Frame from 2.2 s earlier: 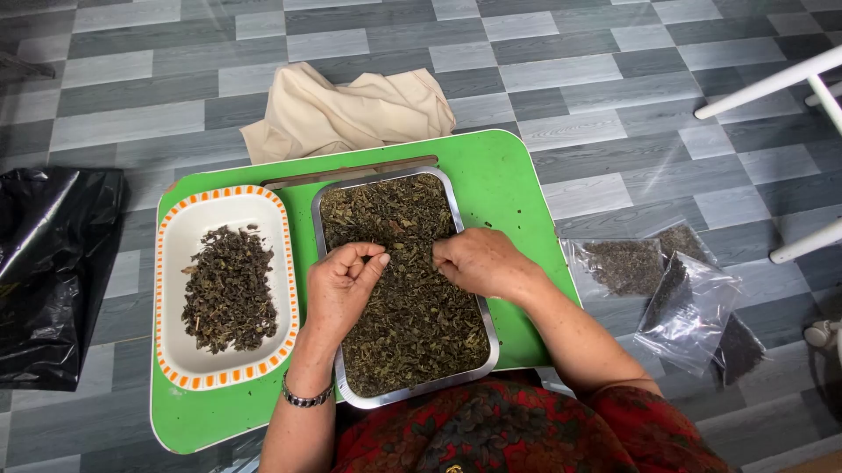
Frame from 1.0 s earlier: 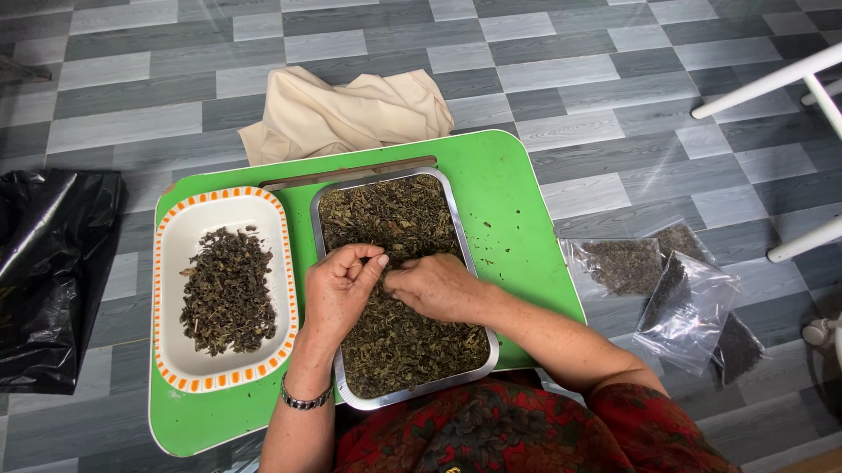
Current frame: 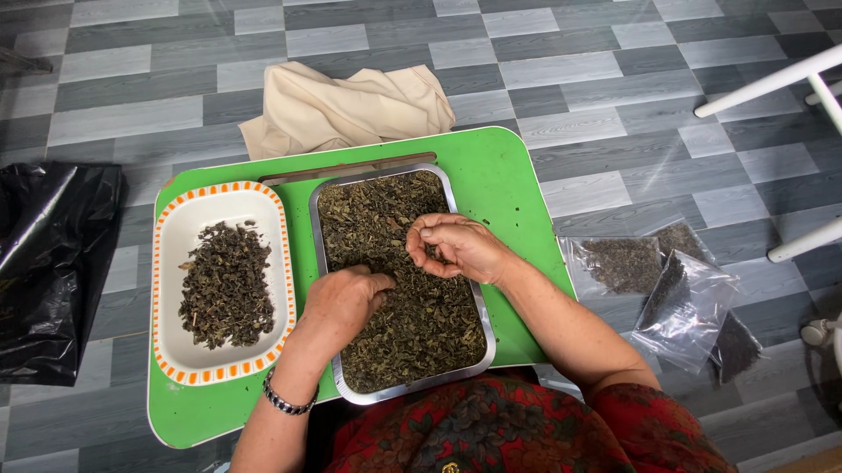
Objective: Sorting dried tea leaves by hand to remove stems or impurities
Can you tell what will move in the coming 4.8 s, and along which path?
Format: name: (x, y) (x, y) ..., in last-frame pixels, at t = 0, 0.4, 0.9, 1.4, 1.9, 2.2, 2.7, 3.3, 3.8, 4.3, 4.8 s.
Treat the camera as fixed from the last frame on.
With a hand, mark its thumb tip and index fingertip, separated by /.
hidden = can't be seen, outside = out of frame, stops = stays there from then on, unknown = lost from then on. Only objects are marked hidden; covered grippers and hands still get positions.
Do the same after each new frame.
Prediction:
left hand: (378, 292)/(393, 292) (380, 280)/(390, 284) (356, 255)/(366, 253) (349, 266)/(354, 256) (346, 266)/(346, 254) (308, 267)/(319, 257) (311, 402)/(264, 434) (315, 418)/(320, 403) (322, 413)/(307, 414) (314, 418)/(308, 401) (215, 323)/(215, 332)
right hand: (423, 233)/(411, 245) (427, 224)/(417, 240) (394, 297)/(386, 300) (398, 280)/(398, 282) (408, 268)/(402, 273) (411, 261)/(401, 262) (411, 260)/(403, 258) (411, 259)/(404, 255) (411, 260)/(403, 255) (413, 257)/(405, 253) (314, 227)/(296, 231)

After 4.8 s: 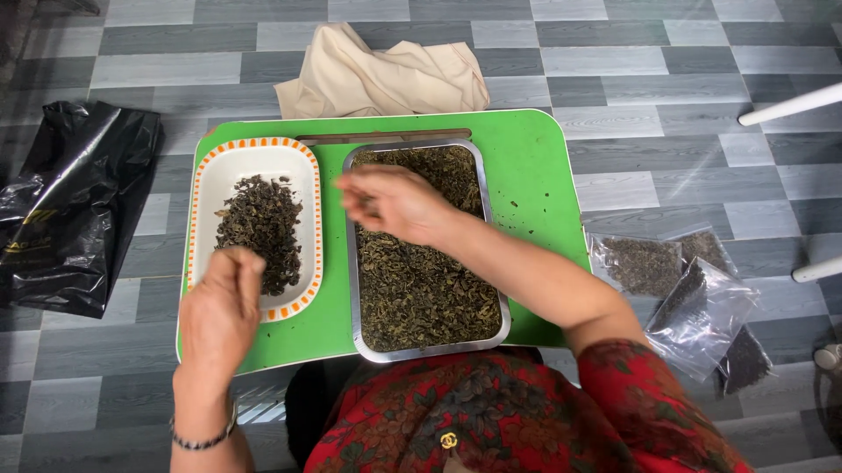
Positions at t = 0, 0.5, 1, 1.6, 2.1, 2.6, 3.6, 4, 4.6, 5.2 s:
left hand: (254, 260)/(252, 269) (262, 231)/(257, 240) (404, 253)/(405, 247) (404, 255)/(408, 254) (388, 233)/(391, 235) (398, 229)/(405, 224) (415, 206)/(418, 205) (416, 231)/(420, 226) (405, 201)/(409, 203) (397, 197)/(398, 191)
right hand: (355, 179)/(337, 181) (355, 181)/(345, 184) (431, 222)/(428, 220) (436, 218)/(434, 215) (424, 244)/(421, 244) (442, 218)/(441, 215) (446, 230)/(447, 228) (445, 238)/(444, 231) (450, 203)/(449, 205) (434, 239)/(428, 244)

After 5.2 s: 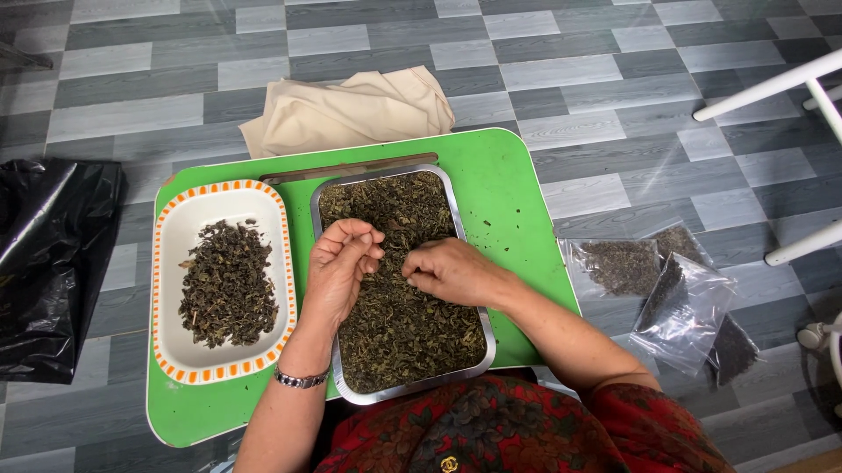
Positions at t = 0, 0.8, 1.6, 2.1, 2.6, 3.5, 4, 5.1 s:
left hand: (368, 236)/(369, 229) (372, 236)/(373, 229) (375, 236)/(377, 228) (397, 253)/(400, 248) (383, 242)/(384, 238) (381, 243)/(384, 237) (429, 292)/(438, 293) (397, 248)/(399, 253)
right hand: (410, 274)/(404, 280) (422, 280)/(421, 283) (421, 252)/(420, 257) (431, 238)/(421, 244) (409, 294)/(396, 292) (421, 287)/(412, 292) (433, 235)/(424, 229) (438, 242)/(437, 250)

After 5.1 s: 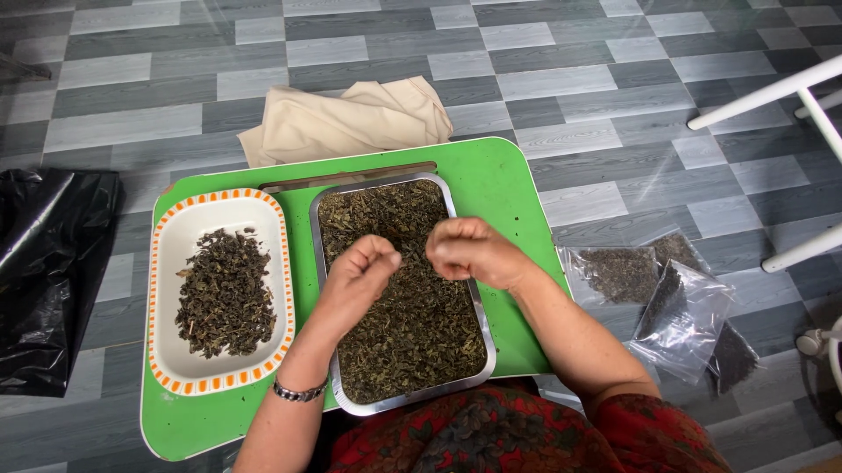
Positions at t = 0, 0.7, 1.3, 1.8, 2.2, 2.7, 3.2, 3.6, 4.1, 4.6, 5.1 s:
left hand: (395, 256)/(397, 262) (369, 244)/(369, 243) (377, 249)/(377, 241) (382, 253)/(388, 244) (387, 301)/(393, 301) (394, 311)/(397, 312) (375, 275)/(378, 278) (359, 273)/(357, 267) (387, 291)/(388, 286) (395, 326)/(400, 309) (395, 333)/(393, 334)
right hand: (436, 250)/(435, 258) (420, 275)/(408, 278) (399, 296)/(393, 301) (409, 272)/(403, 275) (413, 298)/(399, 295) (415, 274)/(413, 277) (416, 301)/(412, 307) (423, 299)/(417, 299) (420, 282)/(419, 284) (421, 263)/(410, 267) (426, 289)/(422, 288)

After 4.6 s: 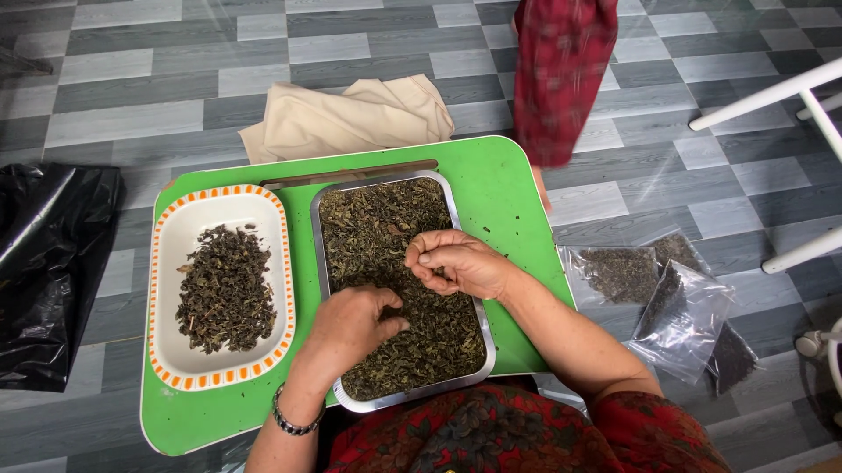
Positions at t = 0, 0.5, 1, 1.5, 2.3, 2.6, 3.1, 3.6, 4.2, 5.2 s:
left hand: (395, 322)/(400, 306) (395, 330)/(393, 331) (383, 308)/(390, 306) (352, 279)/(359, 286) (376, 276)/(382, 269) (382, 292)/(391, 287) (370, 302)/(376, 290) (153, 292)/(189, 260) (36, 346)/(36, 321) (89, 374)/(111, 357)
right hand: (422, 260)/(411, 264) (426, 286)/(423, 285) (415, 286)/(411, 287) (421, 248)/(416, 248) (417, 252)/(411, 261) (398, 253)/(390, 249) (394, 251)/(394, 253) (268, 252)/(265, 256) (387, 210)/(383, 187) (488, 187)/(508, 164)

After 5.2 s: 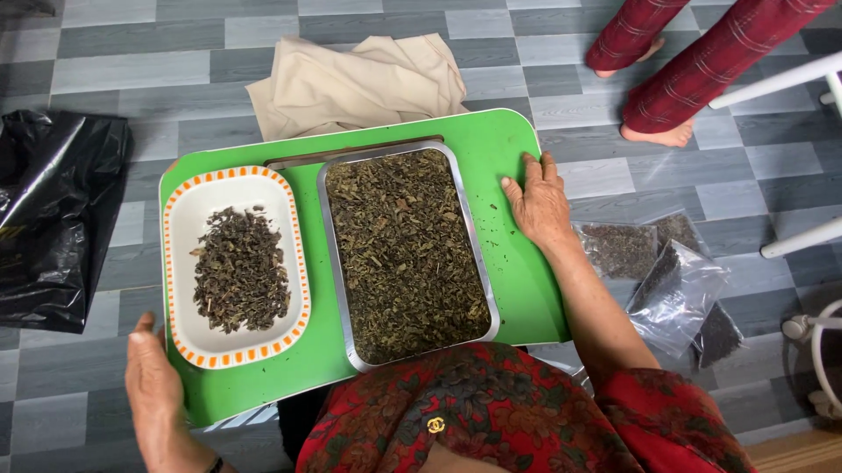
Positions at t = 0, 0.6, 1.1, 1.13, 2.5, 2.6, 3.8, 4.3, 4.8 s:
left hand: (129, 332)/(143, 313) (650, 390)/(653, 334) (701, 415)/(691, 413) (696, 422)/(687, 421) outside outside (392, 285)/(398, 275) (388, 266)/(391, 265) (403, 240)/(403, 229)
right hand: (504, 178)/(527, 154) (485, 100)/(504, 76) (514, 92)/(531, 71) (514, 91)/(530, 70) (383, 70)/(391, 50) (391, 76)/(392, 57) (429, 246)/(423, 246) (417, 269)/(414, 270) (437, 239)/(437, 233)

